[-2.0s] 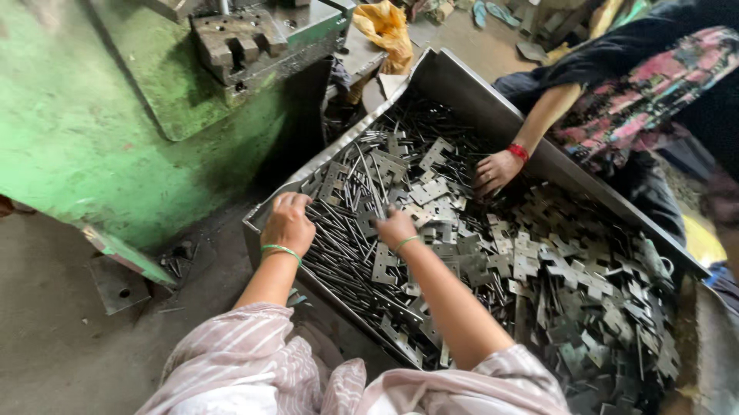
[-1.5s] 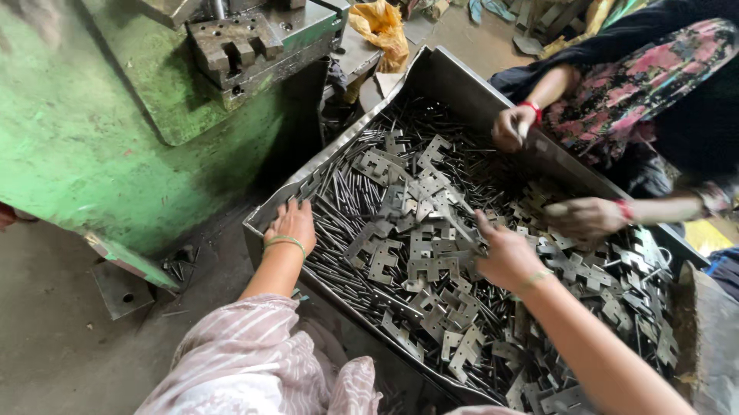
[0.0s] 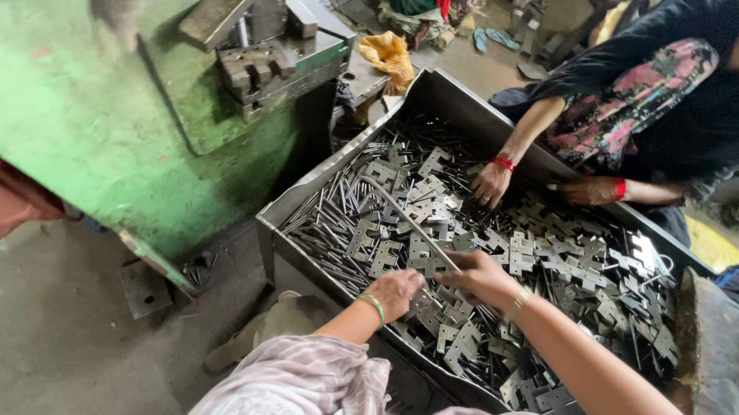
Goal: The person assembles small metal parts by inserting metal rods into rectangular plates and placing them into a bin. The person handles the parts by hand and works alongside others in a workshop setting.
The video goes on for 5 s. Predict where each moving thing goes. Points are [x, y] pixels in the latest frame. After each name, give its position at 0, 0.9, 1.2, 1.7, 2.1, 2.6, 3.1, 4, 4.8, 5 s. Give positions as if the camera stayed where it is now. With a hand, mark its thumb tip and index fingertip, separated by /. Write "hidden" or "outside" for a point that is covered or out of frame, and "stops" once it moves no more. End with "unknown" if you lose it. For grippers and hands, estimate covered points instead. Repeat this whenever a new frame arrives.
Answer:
long U-shaped bent wire: [410, 222] [265, 230] stops
notched metal hinge plate: [423, 300] [419, 292] [417, 290] [415, 254] [457, 282] [500, 324] [499, 318] [542, 354] outside outside
notched metal hinge plate: hidden hidden hidden [548, 338] [513, 377] [601, 338] [582, 348] [546, 359] outside outside
left hand: [402, 284]/[417, 280] [423, 293]/[432, 272] [420, 290]/[422, 277] [377, 228]/[384, 227] [429, 280]/[435, 276] [475, 314]/[475, 313] [474, 308]/[477, 306] [511, 324]/[525, 335] [469, 352]/[479, 356] [505, 316]/[508, 319]
right hand: [439, 279]/[440, 255] [279, 171]/[260, 131] [479, 275]/[473, 244] [557, 362]/[546, 335] [501, 387]/[494, 366] [606, 359]/[611, 349] [576, 357]/[574, 342] [527, 362]/[546, 320] [672, 407]/[684, 391] [556, 385]/[572, 354]

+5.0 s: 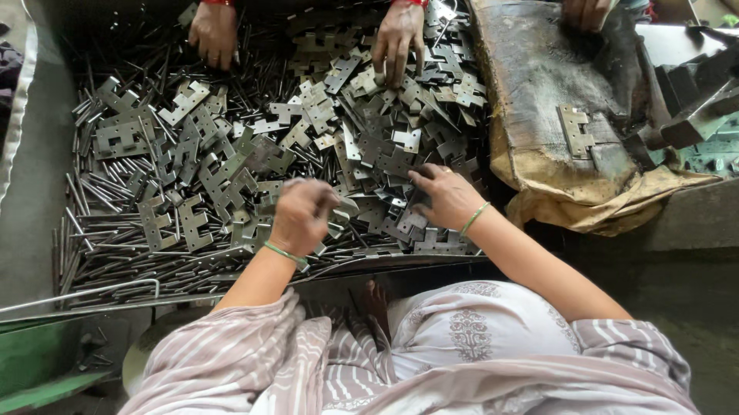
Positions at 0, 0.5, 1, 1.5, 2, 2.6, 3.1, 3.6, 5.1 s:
notched metal hinge plate: [338, 207] [311, 186] [331, 198] [290, 200] [342, 221] [578, 79] [565, 119] [565, 119] hidden
notched metal hinge plate: hidden [426, 187] [431, 179] [407, 178] [351, 223] [583, 81] [581, 118] [581, 118] hidden
notched metal hinge plate: hidden hidden hidden hidden hidden hidden [215, 217] [321, 266] [525, 101]
left hand: [325, 196]/[329, 197] [326, 202]/[332, 183] [319, 198]/[321, 197] [295, 175]/[301, 174] [314, 198]/[367, 199] [327, 242]/[324, 217] [266, 215]/[268, 197] [310, 265]/[318, 264] [283, 233]/[269, 221]
right hand: [422, 203]/[418, 168] [436, 174]/[435, 165] [451, 182]/[455, 161] [424, 189]/[415, 167] [365, 242]/[332, 218] [567, 107]/[582, 73] [365, 211]/[348, 196] [358, 212]/[346, 201] [521, 110]/[527, 94]

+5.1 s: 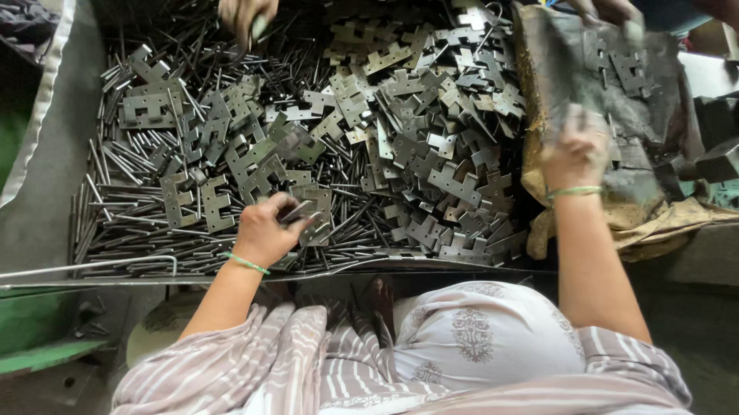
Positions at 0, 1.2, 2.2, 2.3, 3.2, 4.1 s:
notched metal hinge plate: [574, 121] [611, 146] hidden hidden hidden hidden
notched metal hinge plate: [303, 213] [313, 219] [549, 122] [593, 132] hidden hidden
notched metal hinge plate: hidden [391, 177] [555, 125] [611, 135] hidden hidden
notched metal hinge plate: hidden hidden hidden [322, 191] [319, 214] [630, 115]
notched metal hinge plate: hidden hidden hidden hidden [420, 174] [639, 117]
left hand: [309, 219]/[296, 205] [311, 190]/[323, 185] [332, 214]/[327, 194] [323, 189]/[318, 177] [342, 208]/[347, 204] [319, 228]/[310, 183]
right hand: [559, 130]/[568, 115] [400, 187]/[395, 153] [535, 149]/[545, 112] [480, 171]/[491, 142] [420, 199]/[416, 191] [622, 132]/[639, 110]

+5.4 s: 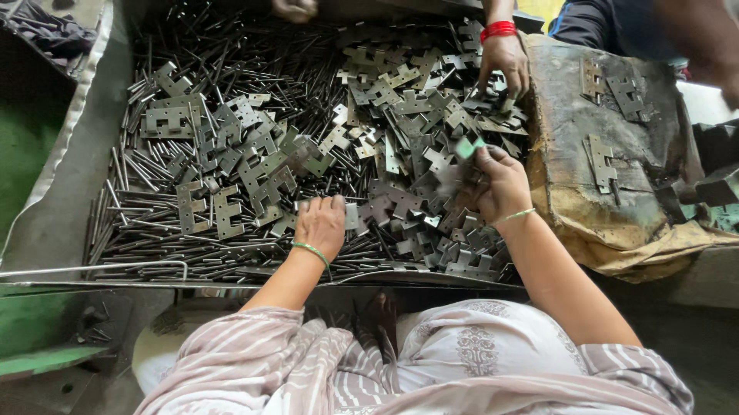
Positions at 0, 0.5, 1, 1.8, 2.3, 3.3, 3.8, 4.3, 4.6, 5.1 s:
notched metal hinge plate: [344, 216] [347, 224] [618, 137] [608, 164] stops
notched metal hinge plate: [465, 159] [367, 208] [622, 140] [618, 167] stops
notched metal hinge plate: hidden hidden [320, 225] [280, 191] [354, 231] [649, 148] [639, 178] stops
notched metal hinge plate: hidden hidden hidden hidden [423, 173] [654, 152] [650, 179] stops
notched metal hinge plate: hidden hidden hidden hidden hidden hidden [317, 215] [293, 225] [231, 207] [336, 221]
left hand: [335, 212]/[336, 203] [338, 197]/[356, 195] [313, 240]/[317, 197] [313, 204]/[312, 178] [348, 228]/[353, 219] [284, 242]/[275, 231] [309, 202]/[300, 202] [280, 212]/[286, 214] [258, 212]/[242, 158] [327, 222]/[324, 218]
right hand: [479, 152]/[470, 150] [384, 224]/[371, 178] [574, 145]/[588, 127] [410, 203]/[385, 169] [434, 176]/[430, 162] [621, 153]/[630, 146] [534, 139]/[530, 124] [378, 235]/[362, 210] [391, 234]/[375, 227] [411, 201]/[412, 189]

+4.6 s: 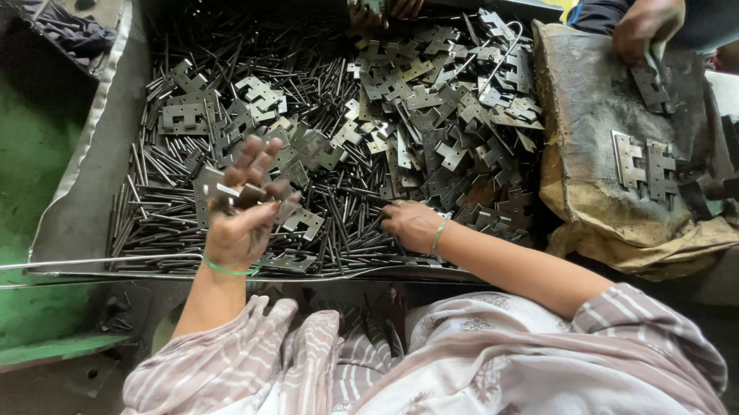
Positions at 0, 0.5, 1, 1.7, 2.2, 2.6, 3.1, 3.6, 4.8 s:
notched metal hinge plate: [245, 198] [348, 215] [292, 201] [639, 121] [611, 152] hidden hidden hidden hidden
notched metal hinge plate: hidden [420, 180] [395, 179] [646, 126] [627, 156] hidden hidden hidden hidden
notched metal hinge plate: hidden hidden hidden [334, 208] [356, 192] [197, 204] [284, 235] [344, 216] [620, 145]
notched metal hinge plate: hidden hidden hidden hidden hidden [446, 177] [437, 176] [352, 211] [634, 147]
left hand: [271, 205]/[255, 151] [339, 216]/[335, 212] [285, 180]/[296, 174] [325, 243]/[325, 217] [332, 203]/[333, 199] [245, 181]/[245, 153] [284, 238]/[286, 232] [336, 196]/[356, 193] [273, 180]/[278, 159]
right hand: [402, 228]/[386, 221] [423, 195]/[424, 183] [403, 195]/[396, 167] [609, 138]/[634, 110] [466, 167]/[464, 151] [463, 162]/[452, 151] [454, 185]/[454, 156] [369, 218]/[357, 175] [403, 220]/[371, 202]

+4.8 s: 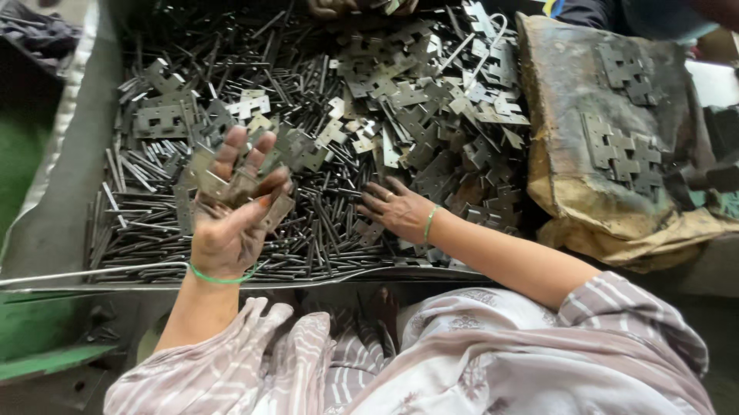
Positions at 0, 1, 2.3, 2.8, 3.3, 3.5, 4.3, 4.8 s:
notched metal hinge plate: [237, 190] [279, 246] [613, 115] [629, 125] [629, 125] [629, 125] hidden hidden
notched metal hinge plate: hidden [345, 198] [622, 117] [641, 128] [641, 128] [641, 128] hidden hidden
notched metal hinge plate: hidden hidden [289, 217] [328, 256] [318, 227] [279, 198] [313, 224] [445, 140]
notched metal hinge plate: hidden hidden hidden hidden [468, 152] [488, 150] [321, 226] [456, 139]
left hand: [248, 187]/[252, 166] [307, 205]/[329, 193] [310, 208]/[316, 193] [312, 257]/[316, 254] [303, 240]/[305, 224] [300, 209]/[300, 203] [308, 207]/[335, 202] [239, 224]/[239, 224]
right hand: [389, 221]/[356, 203] [384, 184]/[381, 153] [611, 130]/[625, 108] [451, 139]/[460, 121] [458, 159]/[465, 145] [492, 130]/[487, 127] [350, 256]/[319, 215] [467, 157]/[463, 130]

